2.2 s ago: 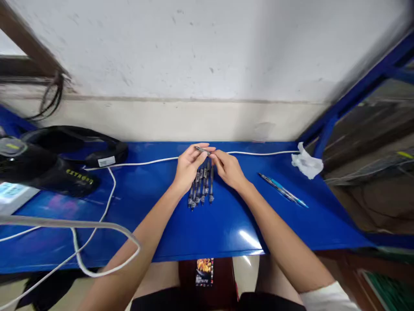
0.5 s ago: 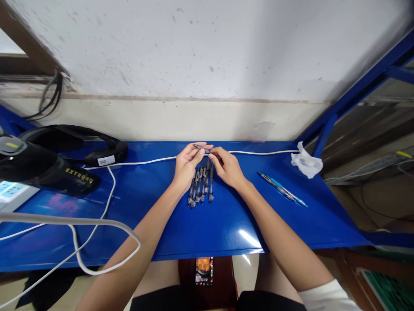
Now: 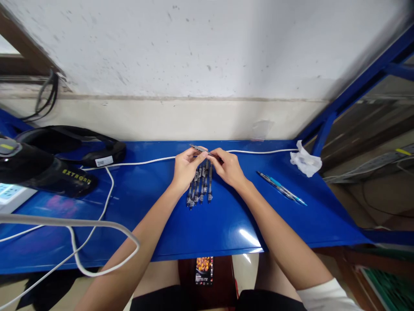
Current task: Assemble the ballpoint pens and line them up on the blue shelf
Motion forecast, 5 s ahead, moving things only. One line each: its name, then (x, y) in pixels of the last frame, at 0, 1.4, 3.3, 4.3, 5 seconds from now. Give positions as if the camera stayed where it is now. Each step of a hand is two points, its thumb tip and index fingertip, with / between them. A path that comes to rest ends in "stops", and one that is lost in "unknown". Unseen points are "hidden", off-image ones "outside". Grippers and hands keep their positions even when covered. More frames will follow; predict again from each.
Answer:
black ballpoint pen: (204, 151) (244, 156) (215, 182) stops
black ballpoint pen: (275, 186) (275, 186) (278, 187) (212, 150) (202, 150)
left hand: (209, 153)/(207, 151) (176, 138)/(185, 148) (162, 301)/outside (207, 145)/(208, 138) (201, 146)/(201, 146)
right hand: (208, 158)/(208, 160) (259, 135)/(255, 154) (276, 187)/(275, 186) (210, 155)/(207, 153) (205, 158)/(205, 159)

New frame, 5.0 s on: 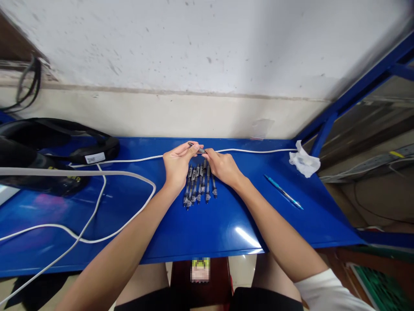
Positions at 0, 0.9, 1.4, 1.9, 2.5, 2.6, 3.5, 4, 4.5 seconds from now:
left hand: (199, 144)/(199, 145) (203, 147)/(200, 142) (202, 147)/(199, 145) (202, 146)/(198, 150) (202, 145)/(196, 150) (202, 145)/(195, 151) (206, 150)/(202, 144) (192, 139)/(190, 143) (190, 138)/(189, 141)

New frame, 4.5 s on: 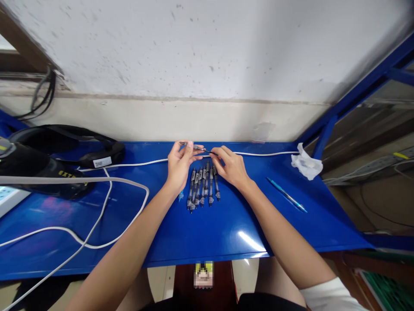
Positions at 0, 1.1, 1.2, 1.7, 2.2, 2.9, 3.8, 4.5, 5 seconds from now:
black ballpoint pen: (202, 151) (207, 153) (207, 153) (208, 153) (208, 153) (208, 153) (207, 153) (206, 156) (214, 160)
left hand: (194, 142)/(193, 145) (207, 151)/(208, 147) (207, 151)/(209, 146) (207, 152)/(206, 149) (207, 153)/(207, 149) (207, 154)/(206, 149) (204, 152)/(204, 148) (209, 156)/(203, 152) (211, 160)/(208, 156)
right hand: (212, 156)/(209, 154) (209, 159)/(210, 157) (209, 158)/(210, 157) (210, 157)/(208, 154) (210, 158)/(209, 156) (210, 158)/(208, 157) (209, 158)/(208, 155) (209, 157)/(208, 164) (214, 154)/(216, 156)

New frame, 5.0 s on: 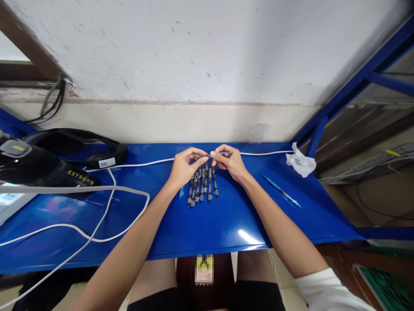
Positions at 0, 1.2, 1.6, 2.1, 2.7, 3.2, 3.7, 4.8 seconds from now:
black ballpoint pen: (211, 156) (227, 146) (246, 156) (248, 154) (231, 175) (218, 184) stops
blue ballpoint pen: (282, 191) (282, 191) (282, 191) (282, 191) (282, 191) (278, 186) (283, 190) (207, 158)
left hand: (209, 159)/(206, 155) (201, 150)/(201, 148) (192, 145)/(195, 149) (193, 146)/(197, 150) (215, 175)/(221, 164) (218, 178)/(225, 176) (190, 147)/(195, 146) (204, 150)/(207, 148)
right hand: (211, 153)/(214, 155) (234, 134)/(233, 144) (261, 138)/(258, 155) (261, 137)/(259, 154) (222, 180)/(222, 169) (265, 191)/(269, 181) (285, 196)/(284, 193) (207, 162)/(206, 163)

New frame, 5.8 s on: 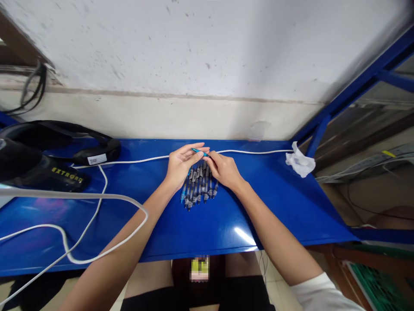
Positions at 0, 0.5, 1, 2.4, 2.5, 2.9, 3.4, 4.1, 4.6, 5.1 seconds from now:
left hand: (205, 153)/(203, 145) (202, 151)/(200, 150) (202, 149)/(197, 153) (187, 139)/(187, 143) (191, 141)/(190, 144) (189, 141)/(188, 143) (205, 152)/(204, 150) (203, 152)/(201, 145) stops
right hand: (204, 160)/(205, 162) (205, 159)/(203, 158) (206, 157)/(204, 156) (208, 156)/(206, 153) (208, 156)/(206, 153) (206, 157)/(210, 154) (207, 157)/(205, 156) stops

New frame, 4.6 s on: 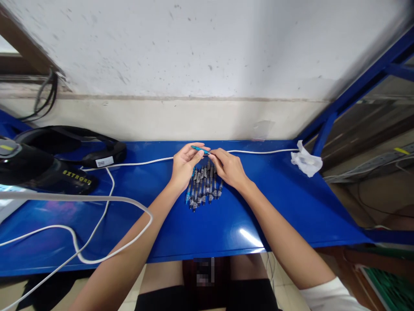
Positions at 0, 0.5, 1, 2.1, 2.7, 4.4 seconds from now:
blue ballpoint pen: (206, 151) (206, 152) (218, 149) (246, 156) (241, 151) (223, 179)
left hand: (205, 151)/(204, 145) (205, 151)/(203, 147) (205, 151)/(203, 148) (188, 142)/(193, 152) (197, 147)/(200, 157) (202, 150)/(206, 157)
right hand: (209, 158)/(208, 157) (208, 158)/(208, 159) (220, 144)/(223, 150) (262, 142)/(257, 156) (236, 151)/(232, 148) (218, 258)/(213, 255)

